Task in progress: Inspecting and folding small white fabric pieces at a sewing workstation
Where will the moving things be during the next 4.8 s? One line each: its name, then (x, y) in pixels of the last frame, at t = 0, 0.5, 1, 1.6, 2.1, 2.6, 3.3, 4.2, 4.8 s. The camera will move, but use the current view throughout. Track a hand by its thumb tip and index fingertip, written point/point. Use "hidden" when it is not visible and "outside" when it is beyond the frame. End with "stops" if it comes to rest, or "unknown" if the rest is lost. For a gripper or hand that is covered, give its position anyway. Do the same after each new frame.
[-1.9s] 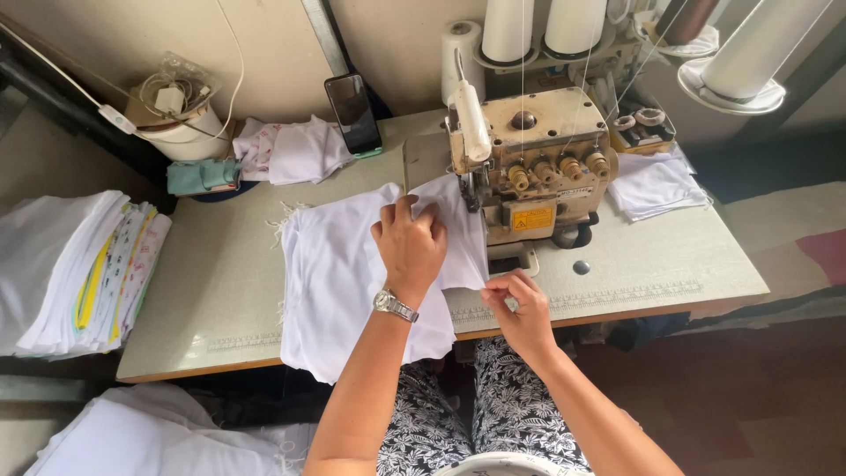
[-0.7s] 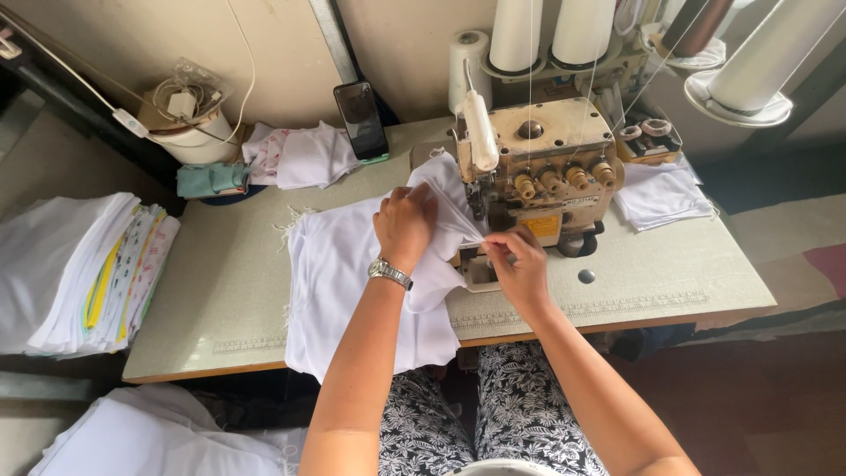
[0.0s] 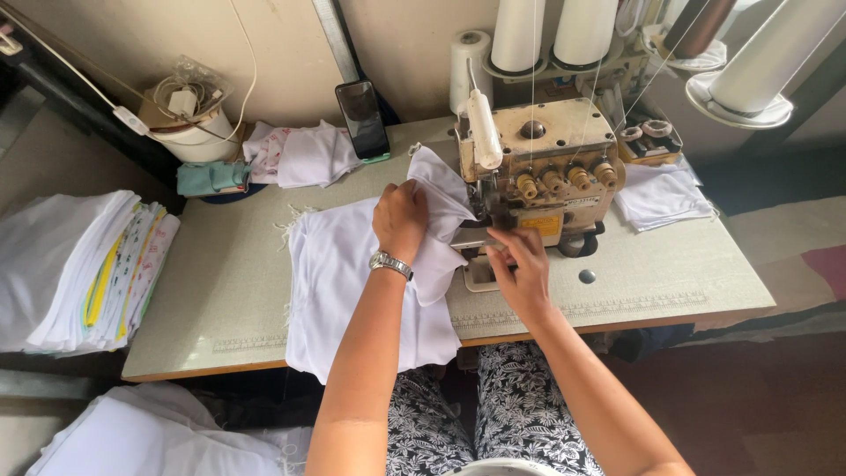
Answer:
small white fabric piece: (440, 216) (438, 217) (432, 223) (457, 286) (497, 290) (497, 288) (445, 350) (398, 326) (430, 309)
left hand: (417, 194)/(413, 187) (408, 192)/(408, 190) (396, 201)/(395, 199) (434, 273)/(448, 270) (483, 283)/(475, 285) (456, 290)/(457, 284) (426, 271)/(444, 277) (305, 315)/(303, 314) (421, 250)/(406, 222)
right hand: (490, 245)/(488, 229) (480, 288)/(477, 281) (482, 288)/(478, 285) (490, 267)/(487, 246) (509, 236)/(506, 228) (518, 249)/(517, 237) (454, 290)/(455, 223) (529, 279)/(532, 271) (458, 259)/(457, 245)

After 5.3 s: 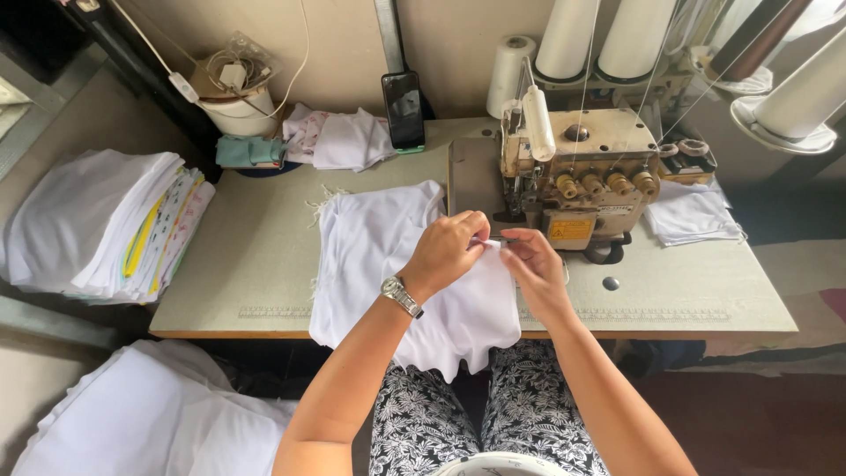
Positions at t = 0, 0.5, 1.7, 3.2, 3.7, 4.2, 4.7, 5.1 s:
small white fabric piece: (463, 307) (462, 310) (463, 313) (464, 307) (463, 307) (456, 313) (440, 302) (441, 299)
left hand: (483, 245)/(480, 243) (492, 241)/(489, 249) (469, 263)/(472, 262) (475, 258)/(467, 254) (477, 256)/(464, 252) (486, 242)/(488, 238) (456, 209)/(454, 211) (450, 201)/(447, 207)
right hand: (497, 252)/(500, 236) (505, 246)/(504, 237) (495, 255)/(493, 246) (492, 249)/(498, 245) (493, 247)/(500, 245) (494, 245)/(500, 240) (470, 277)/(481, 273) (475, 279)/(481, 276)

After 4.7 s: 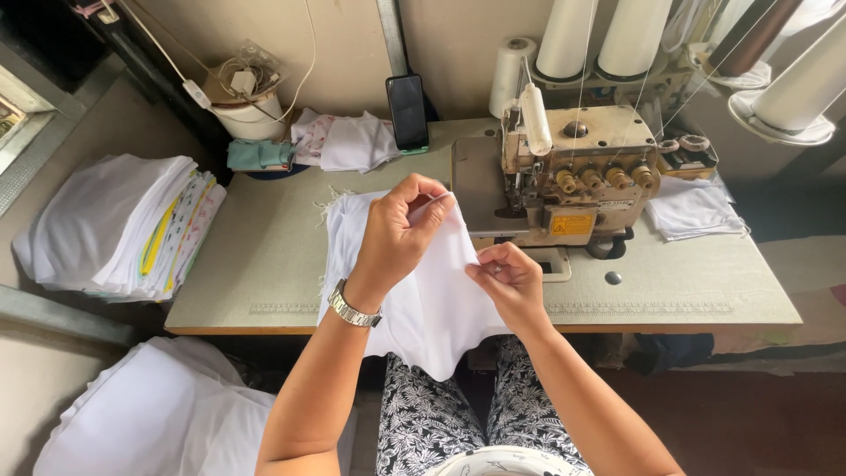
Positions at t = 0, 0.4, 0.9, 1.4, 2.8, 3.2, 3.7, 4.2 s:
small white fabric piece: (436, 291) (438, 288) (455, 280) (473, 289) (479, 300) (471, 287) (460, 280) (463, 281)
left hand: (448, 199)/(447, 202) (443, 192)/(441, 197) (478, 193)/(475, 196) (500, 212)/(489, 212) (525, 240)/(490, 184) (452, 282)/(451, 263) (406, 256)/(395, 232) (471, 372)/(483, 359)
right hand: (467, 268)/(478, 264) (471, 270)/(478, 267) (498, 282)/(506, 274) (511, 293)/(516, 287) (521, 298)/(523, 285) (508, 326)/(508, 320) (493, 355)/(481, 348) (494, 347)/(473, 346)

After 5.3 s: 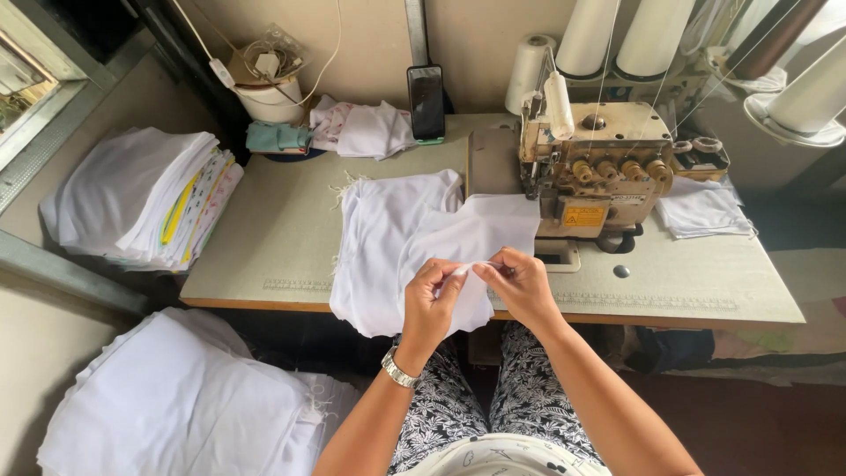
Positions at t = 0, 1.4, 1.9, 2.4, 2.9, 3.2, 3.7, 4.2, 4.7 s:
small white fabric piece: (469, 245) (458, 243) (455, 240) (451, 241) (458, 242) (475, 263) (480, 276) stops
left hand: (466, 273)/(470, 269) (453, 262)/(450, 266) (446, 270)/(444, 260) (444, 277)/(446, 264) (458, 279)/(454, 271) (485, 339)/(488, 335) (518, 400)/(514, 401) stops
right hand: (477, 268)/(486, 280) (460, 274)/(461, 268) (452, 265)/(454, 263) (452, 262)/(454, 260) (459, 268)/(462, 265) (527, 258)/(550, 238) (528, 277)/(542, 264) (527, 300)/(530, 298) (531, 308)/(536, 309)

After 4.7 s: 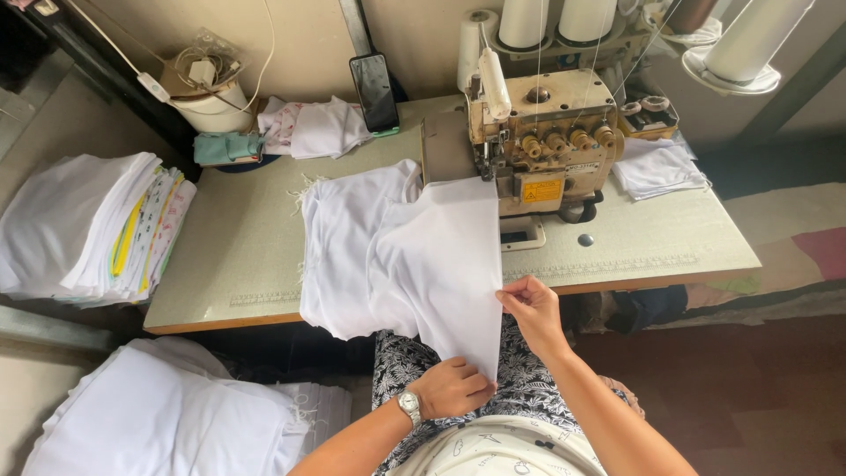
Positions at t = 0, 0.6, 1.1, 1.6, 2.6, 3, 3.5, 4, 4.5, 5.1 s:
small white fabric piece: (443, 267) (437, 254) (460, 247) (463, 241) (461, 233) (462, 223) (464, 204) (459, 184) (453, 171) (445, 163)
left hand: (491, 387)/(491, 387) (435, 316)/(437, 316) (460, 202)/(455, 204) (456, 199)/(454, 198) (455, 192)/(451, 190) (453, 183)/(444, 184) (455, 189)/(447, 177) (452, 185)/(446, 165) (447, 173)/(441, 157) (440, 162)/(429, 156)
right hand: (499, 293)/(503, 294) (494, 302)/(488, 295) (497, 296)/(495, 295) (499, 297)/(498, 295) (495, 286)/(495, 286) (491, 272)/(492, 271) (490, 249)/(490, 244) (488, 226)/(489, 222) (490, 206)/(488, 201) (491, 199)/(491, 182)

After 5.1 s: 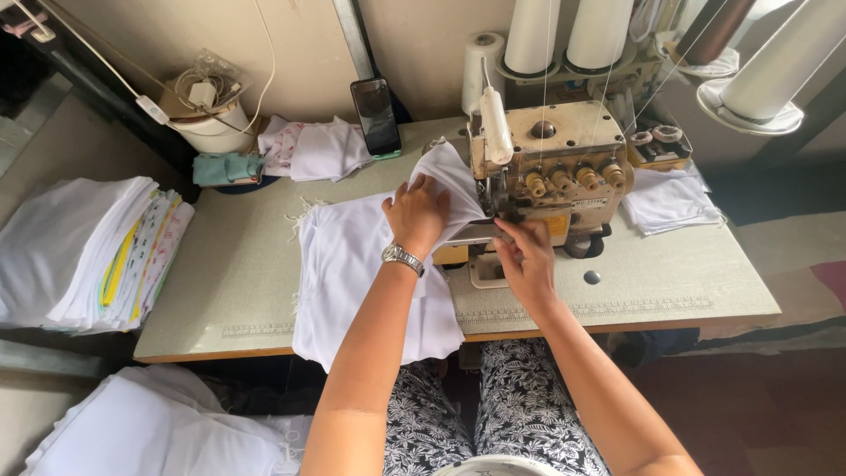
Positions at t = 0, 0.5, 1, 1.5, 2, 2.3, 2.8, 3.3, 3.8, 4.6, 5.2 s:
small white fabric piece: (451, 193) (447, 192) (441, 199) (423, 249) (498, 289) (500, 280) (459, 344) (409, 434) outside (359, 277) (354, 288)
left hand: (445, 193)/(434, 185) (439, 188)/(429, 194) (422, 186)/(419, 190) (399, 231)/(385, 223) (484, 299)/(482, 295) (485, 288)/(479, 282) (469, 307)/(469, 308) (386, 426)/(355, 434) (202, 466)/(213, 452) (348, 266)/(342, 249) (320, 448)/(318, 428)
right hand: (497, 237)/(497, 219) (504, 281)/(505, 263) (499, 281)/(497, 274) (498, 276)/(494, 268) (512, 242)/(509, 242) (517, 231)/(513, 226) (470, 341)/(459, 262) (500, 356)/(482, 362) (486, 363)/(475, 352) (379, 301)/(366, 284) (302, 357)/(287, 355)

